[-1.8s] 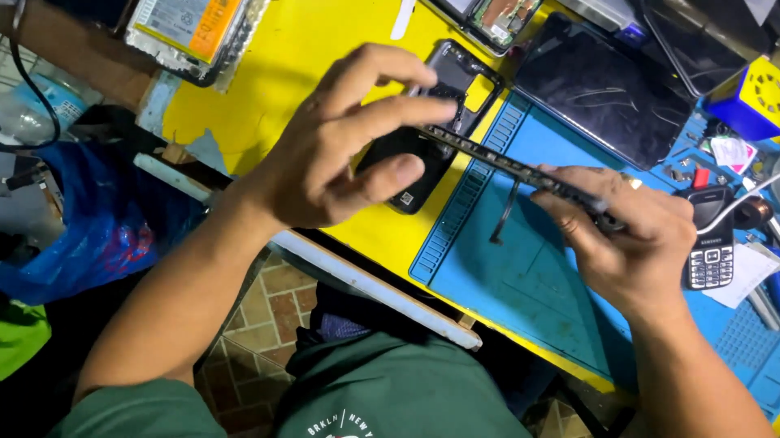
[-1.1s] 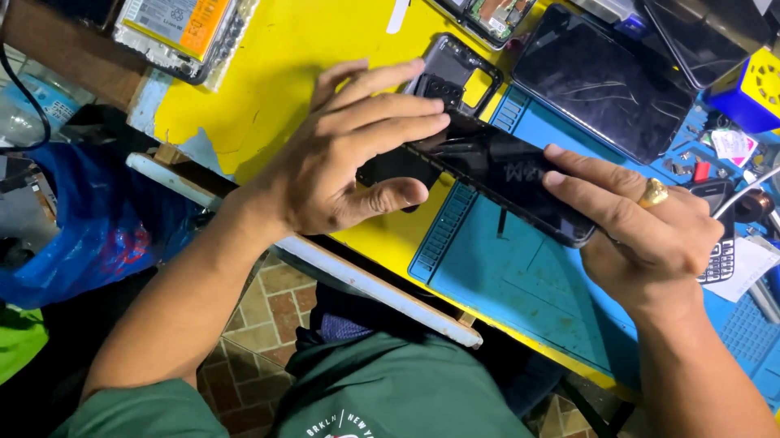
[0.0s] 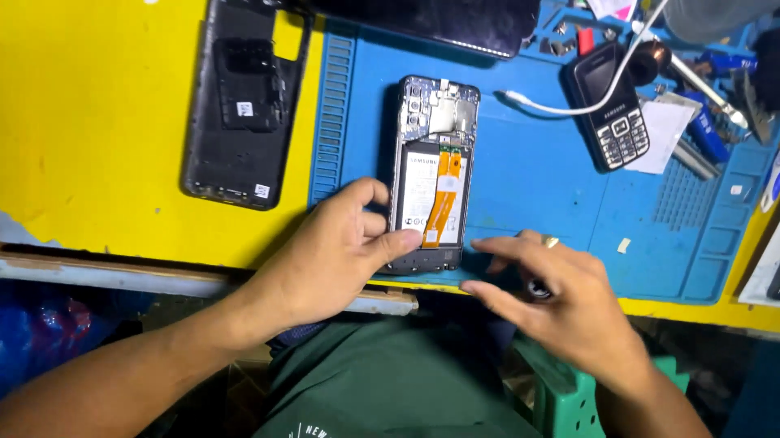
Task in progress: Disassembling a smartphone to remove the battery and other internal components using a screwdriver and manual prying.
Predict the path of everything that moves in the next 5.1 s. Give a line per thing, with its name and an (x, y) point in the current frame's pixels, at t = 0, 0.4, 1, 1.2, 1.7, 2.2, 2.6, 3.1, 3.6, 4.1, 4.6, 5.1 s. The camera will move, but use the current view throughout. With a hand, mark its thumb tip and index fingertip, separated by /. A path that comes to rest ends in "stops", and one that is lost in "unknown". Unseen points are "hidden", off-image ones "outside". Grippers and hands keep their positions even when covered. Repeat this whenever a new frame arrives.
silver precision screwdriver: (537, 288) (510, 283) (505, 279) (507, 277) (504, 284) (522, 256) (538, 232) (496, 260) (657, 262) (552, 311) (522, 293) (512, 286)
small black speaker cover: (427, 260) (434, 254) (442, 250) (457, 247) (457, 246) (455, 245) (430, 245) stops
left hand: (419, 236)/(408, 224) (399, 252)/(401, 195) (422, 262)/(422, 237) (442, 241)/(428, 257) (438, 271)/(436, 254) (439, 266)/(437, 248) (396, 241)/(404, 224) (405, 256)/(405, 240) (278, 150)/(275, 175) (252, 148)/(273, 161) (389, 181)/(374, 230) (400, 192)/(382, 228)
right hand: (468, 295)/(473, 251) (462, 273)/(470, 236) (460, 271)/(470, 234) (462, 269)/(476, 229) (463, 269)/(474, 236) (490, 253)/(496, 203) (528, 225)/(518, 181) (447, 273)/(469, 214) (641, 264)/(625, 240) (616, 342)/(545, 305) (493, 293)/(554, 306) (498, 295)/(555, 274)

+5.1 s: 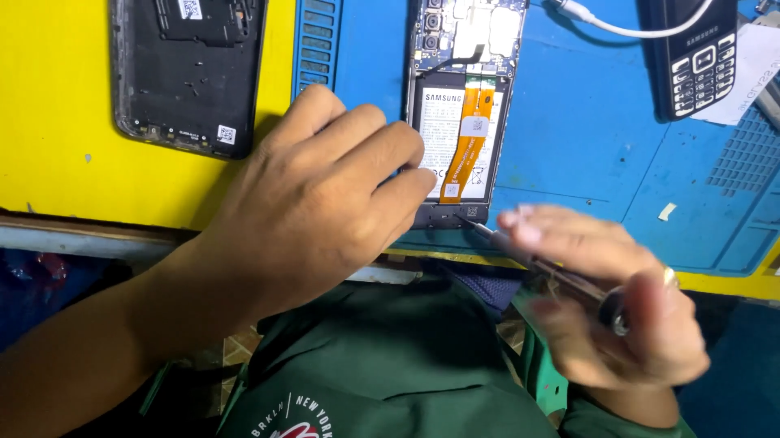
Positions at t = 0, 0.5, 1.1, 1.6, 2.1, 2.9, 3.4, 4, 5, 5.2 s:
opened Samsung smartphone: (463, 103) (461, 107) (441, 104) (454, 105) (463, 109) (521, 171) (504, 169) stops
silver precision screwdriver: (548, 270) (603, 290) outside outside (737, 161) stops
curved metal tweezers: hidden hidden hidden hidden hidden (528, 243) (460, 233) (453, 229) (451, 241) (450, 242)
left hand: (413, 145)/(387, 193) (447, 191)/(423, 225) (458, 249)/(439, 249) (523, 194)/outside (494, 193)/outside (470, 172)/(585, 137) (414, 225)/(444, 140) (397, 193)/(418, 165) (417, 197)/(435, 184) (421, 197)/(436, 184)
right hand: (529, 280)/(654, 286) (583, 273)/(761, 329) outside outside outside (556, 249)/(525, 226) (486, 242)/(466, 218) (479, 232)/(460, 212) (459, 247)/(456, 229) (461, 249)/(457, 226)

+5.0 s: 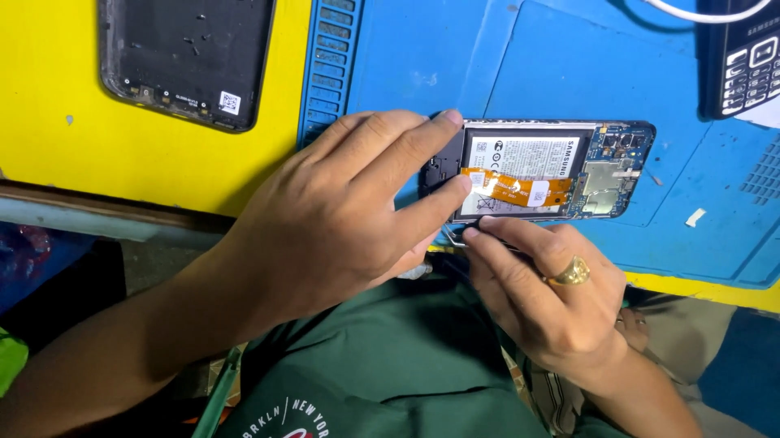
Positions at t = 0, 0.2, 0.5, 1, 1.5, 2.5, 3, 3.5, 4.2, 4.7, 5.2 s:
opened Samsung smartphone: (536, 170) (534, 171) (535, 169) (536, 169) (540, 170) (539, 173) (541, 176) (541, 174) (557, 174) (531, 93) (472, 155)
curved metal tweezers: (467, 243) (467, 244) (470, 242) (466, 246) (458, 248) (457, 250) (464, 246) (551, 247) (647, 130) (681, 137) (714, 143)
small black speaker cover: (442, 168) (442, 168) (442, 168) (442, 168) (442, 168) (442, 168) (442, 168) (442, 205) (451, 187) outside (567, 166)
left hand: (434, 195)/(458, 181) (440, 194)/(459, 182) (439, 193)/(458, 178) (440, 194)/(457, 177) (432, 199)/(458, 181) (413, 182)/(452, 179) (422, 185)/(455, 172) (432, 235)/(482, 135) (448, 227)/(549, 107) outside (536, 154)/(578, 94)
right hand: (475, 250)/(474, 231) (477, 252)/(475, 227) (485, 252)/(475, 225) (476, 251)/(476, 234) (467, 256)/(470, 241) (464, 258)/(470, 245) (480, 249)/(474, 236) (544, 249)/(564, 223) (624, 159)/(598, 133) (559, 189)/(556, 161) (722, 166)/outside

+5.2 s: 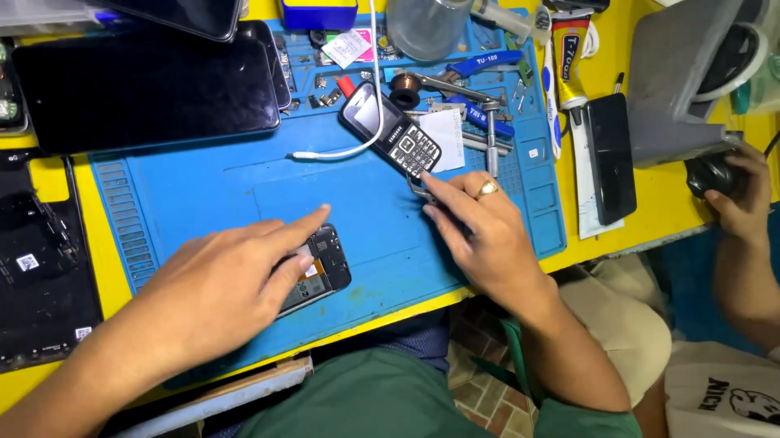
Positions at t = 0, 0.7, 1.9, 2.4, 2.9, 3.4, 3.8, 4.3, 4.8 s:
opened Samsung smartphone: (268, 280) (257, 287) (248, 283) (253, 284) (258, 283) (258, 284) (259, 283) (261, 281) (254, 282)
flat metal pry tool: hidden hidden (465, 310) (424, 380) (447, 342) (423, 372) (413, 361) (483, 345) (491, 311)
small black speaker cover: (331, 257) (330, 267) (330, 267) (330, 267) (330, 267) (330, 267) (330, 267) (337, 263) (285, 238)
left hand: (304, 261)/(326, 210) (312, 311)/(306, 225) (299, 245)/(301, 245) (306, 260)/(313, 235) (304, 265)/(317, 236) (304, 265)/(318, 237) (318, 257)/(305, 254) (354, 297)/(319, 245) (301, 266)/(310, 248)
right hand: (429, 208)/(426, 174) (464, 55)/(480, 68) (373, 303)/(385, 299) (360, 329)/(363, 328) (363, 314)/(369, 316) (365, 333)/(373, 330) (367, 335)/(393, 347) (418, 320)/(410, 310) (428, 288)/(422, 279)

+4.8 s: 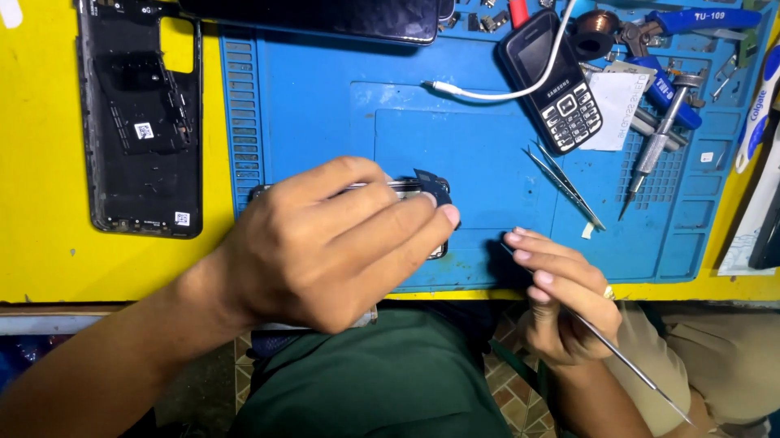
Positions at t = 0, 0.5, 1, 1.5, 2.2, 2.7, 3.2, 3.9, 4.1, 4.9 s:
opened Samsung smartphone: (351, 221) (351, 221) (351, 221) (359, 222) outside (300, 11) (322, 37) (311, 42) (317, 38) (321, 43)
flat metal pry tool: (595, 331) (591, 274) (573, 204) (587, 61) (596, 100) stops
small black speaker cover: (431, 192) (80, 96) (136, 125) (138, 133) stops
left hand: (443, 233)/(453, 212) (6, 76)/(1, 75) (98, 104)/(111, 79) (338, 271)/(361, 180) outside outside/(363, 28) (296, 30)/(366, 23) (288, 39)/(360, 18) (255, 10)/(391, 74) outside/(368, 43)
right hand: (541, 288)/(538, 276) (552, 268)/(560, 253) (540, 203)/(544, 215) (597, 102)/(619, 96) (475, 85)/(442, 48) (413, 162)/(414, 140) (386, 176)/(383, 163) (384, 166)/(384, 166) (387, 170)/(388, 160) (400, 172)/(402, 154)

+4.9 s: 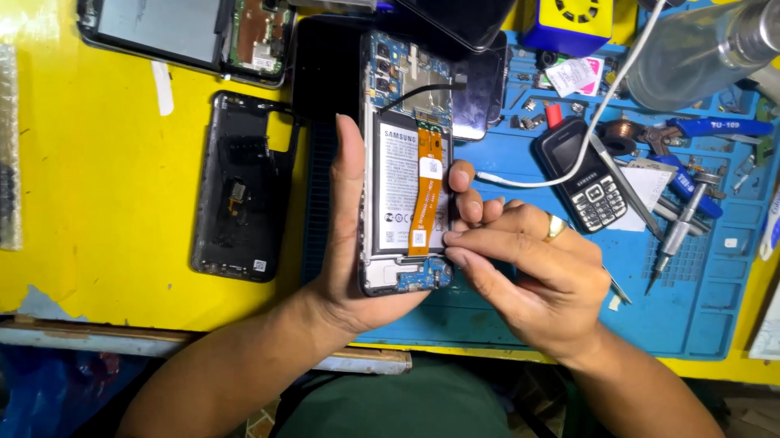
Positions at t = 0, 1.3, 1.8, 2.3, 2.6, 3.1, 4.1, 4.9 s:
opened Samsung smartphone: (407, 164) (463, 154) (408, 133) (421, 152) (426, 154) (414, 153) (403, 155) (399, 154)
curved metal tweezers: (613, 283) (513, 305) (531, 277) (503, 272) (502, 272) (509, 296) (476, 280) (467, 276)
left hand: (338, 123)/(445, 171) (380, 140)/(510, 154) (476, 257)/(482, 118) (480, 269)/(527, 182) (477, 266)/(525, 178) (415, 169)/(485, 129) (414, 177)/(471, 143) (403, 165)/(454, 138)
right hand: (453, 254)/(458, 241) (520, 315)/(514, 276) (513, 295)/(541, 274) (502, 282)/(518, 268) (501, 285)/(511, 267) (505, 297)/(518, 287) (482, 289)/(485, 268) (493, 283)/(482, 269)

